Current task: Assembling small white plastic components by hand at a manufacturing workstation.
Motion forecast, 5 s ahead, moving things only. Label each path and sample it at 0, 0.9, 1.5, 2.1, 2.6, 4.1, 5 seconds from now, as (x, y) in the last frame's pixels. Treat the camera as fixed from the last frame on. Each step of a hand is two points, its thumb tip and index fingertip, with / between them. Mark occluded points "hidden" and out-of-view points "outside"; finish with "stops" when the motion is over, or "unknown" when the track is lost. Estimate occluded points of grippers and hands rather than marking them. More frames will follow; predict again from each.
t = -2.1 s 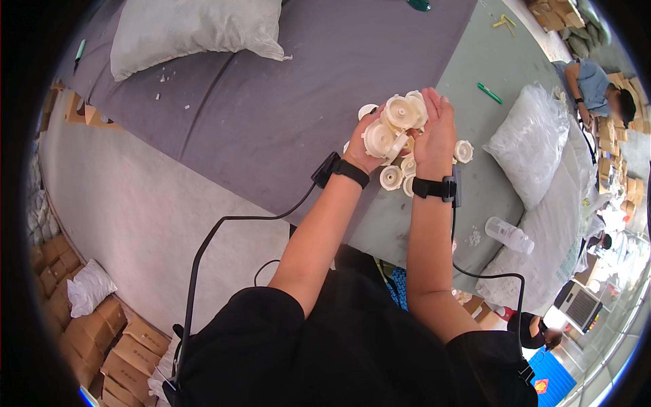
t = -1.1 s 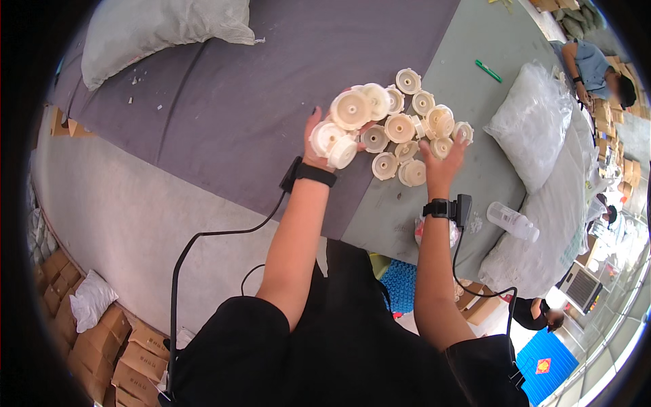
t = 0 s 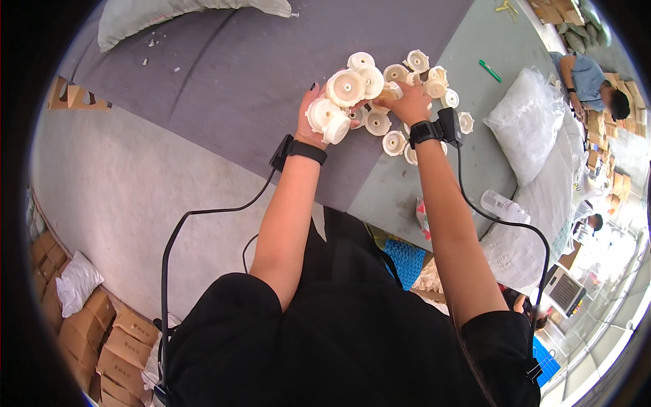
bunch of white plastic caps: (341, 102) (323, 94) (382, 106) (460, 112) (484, 118) (561, 258) hidden
bunch of cream plastic caps: (389, 96) (391, 95) (506, 207) (545, 284) (541, 260) hidden hidden
left hand: (312, 82)/(348, 73) (302, 69)/(341, 72) (371, 77)/(401, 87) (466, 93)/(473, 95) (493, 105)/(494, 102) (570, 256)/(570, 248) (568, 249)/(561, 246)
right hand: (380, 105)/(394, 83) (384, 103)/(398, 97) (517, 231)/(512, 204) (550, 290)/(547, 284) (549, 263)/(542, 264) (563, 267)/(565, 259) (555, 270)/(549, 259)

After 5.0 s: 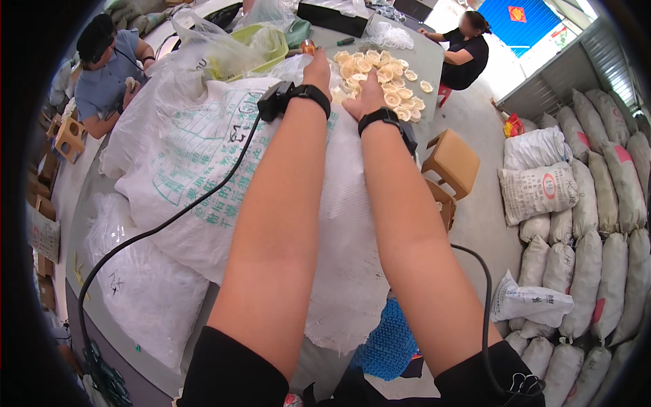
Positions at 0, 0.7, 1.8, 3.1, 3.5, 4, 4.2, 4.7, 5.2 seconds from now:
notched cream plastic cap: hidden hidden outside (245, 406) (236, 403) outside outside outside (356, 193)
left hand: (328, 53)/(332, 64) outside/(158, 399) outside outside outside outside outside outside outside
right hand: (382, 71)/(365, 83) outside outside (242, 404)/(237, 398) (235, 401)/(237, 395) outside/(214, 397) outside/(212, 406) outside (340, 227)/(348, 173)

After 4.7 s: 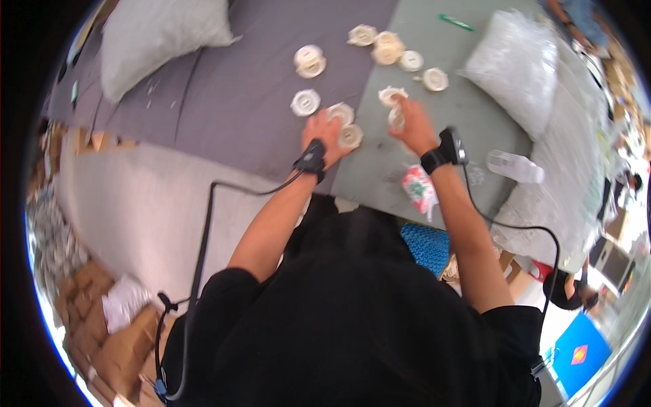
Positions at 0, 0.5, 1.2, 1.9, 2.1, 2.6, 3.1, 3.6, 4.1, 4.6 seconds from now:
notched cream plastic cap: (435, 79) (435, 79) (435, 79) (435, 79) (435, 79) (435, 84) (435, 89) (435, 94) (591, 218) hidden
round white plastic cap: (411, 61) (411, 61) (411, 61) (411, 61) (411, 61) (396, 66) (399, 65) (456, 77) (586, 195) (604, 237)
notched cream plastic cap: (341, 114) (318, 115) hidden hidden hidden hidden hidden hidden hidden hidden
notched cream plastic cap: (350, 136) (331, 132) (313, 115) (331, 109) (310, 92) (303, 90) (306, 91) (314, 88) (345, 81) (380, 92)
notched cream plastic cap: (393, 97) (403, 95) (418, 92) stops
notched cream plastic cap: (396, 119) (582, 231) hidden hidden hidden hidden hidden hidden hidden hidden
left hand: (347, 147)/(335, 125) (332, 143)/(319, 122) (330, 131)/(307, 115) (334, 122)/(327, 113) (322, 106)/(313, 100) (314, 104)/(303, 97) (310, 105)/(305, 98) (323, 103)/(315, 98) (348, 96)/(340, 90) (369, 103)/(365, 97)
right hand: (391, 130)/(392, 99) (573, 225)/(587, 227) (584, 206)/(591, 216) (569, 206)/(567, 199) (448, 141)/(462, 111) (391, 87)/(399, 63) (397, 74)/(404, 56) (452, 79)/(461, 77) (601, 218)/(602, 200) (600, 230)/(601, 241)

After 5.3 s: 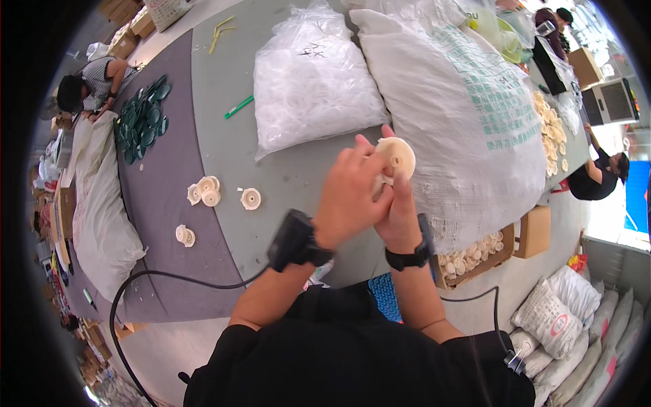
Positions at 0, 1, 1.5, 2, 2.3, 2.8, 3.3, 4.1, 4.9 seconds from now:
stacked cream plastic caps: (210, 190) (210, 190) (210, 190) (210, 190) (215, 187) (183, 229) (188, 240) (198, 256) (214, 273)
stacked white plastic caps: (185, 235) (185, 235) (185, 235) (185, 235) (185, 235) (185, 235) (188, 240) (193, 248) (208, 258)
notched cream plastic cap: (396, 160) (549, 122) hidden hidden hidden hidden hidden hidden hidden
notched cream plastic cap: hidden hidden hidden hidden hidden (192, 214) (193, 216) (217, 243) (227, 257)
left hand: (383, 186)/(382, 163) (520, 161)/(521, 123) (282, 206)/(285, 201) (221, 217)/(192, 208) (231, 193)/(215, 174) (196, 224)/(184, 219) (201, 230)/(186, 219) (211, 257)/(192, 243) (229, 267)/(205, 259)
right hand: (409, 173)/(390, 131) (559, 116)/(554, 113) (564, 129)/(556, 121) (290, 219)/(285, 190) (257, 200)/(248, 184) (230, 199)/(229, 175) (209, 218)/(201, 204) (235, 245)/(224, 236) (268, 199)/(269, 182)

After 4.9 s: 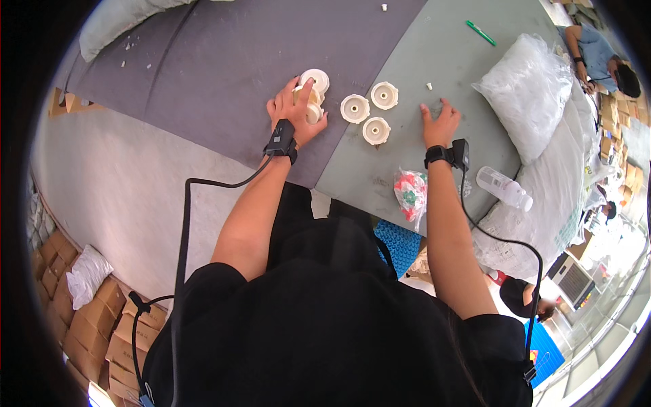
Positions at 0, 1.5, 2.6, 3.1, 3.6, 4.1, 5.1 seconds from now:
left hand: (324, 116)/(313, 80) (330, 112)/(319, 77) (329, 116)/(321, 82) (331, 113)/(325, 79) (331, 119)/(325, 83) (333, 116)/(328, 82) (324, 126)/(312, 86)
right hand: (430, 107)/(447, 100) (394, 209)/(388, 212) (384, 188)/(381, 186) (364, 133)/(368, 134) (380, 75)/(386, 83) (373, 81)/(381, 76) (453, 93)/(442, 82)

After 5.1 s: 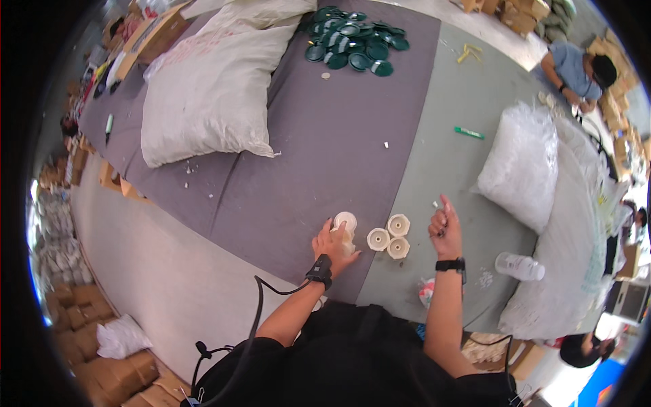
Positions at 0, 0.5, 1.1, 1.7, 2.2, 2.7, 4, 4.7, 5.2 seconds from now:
left hand: (357, 254)/(343, 223) (381, 176)/(374, 146) (381, 143)/(376, 145) (418, 145)/(409, 144) (419, 149)/(409, 151) (419, 148)/(412, 151) (393, 208)/(391, 220) (346, 243)/(336, 227) (343, 237)/(341, 214)
right hand: (451, 205)/(441, 199) (456, 202)/(447, 203) (425, 203)/(429, 204) (463, 176)/(456, 175) (469, 131)/(470, 131) (479, 110)/(486, 113) (438, 249)/(431, 250) (400, 245)/(407, 230) (402, 242)/(404, 236)

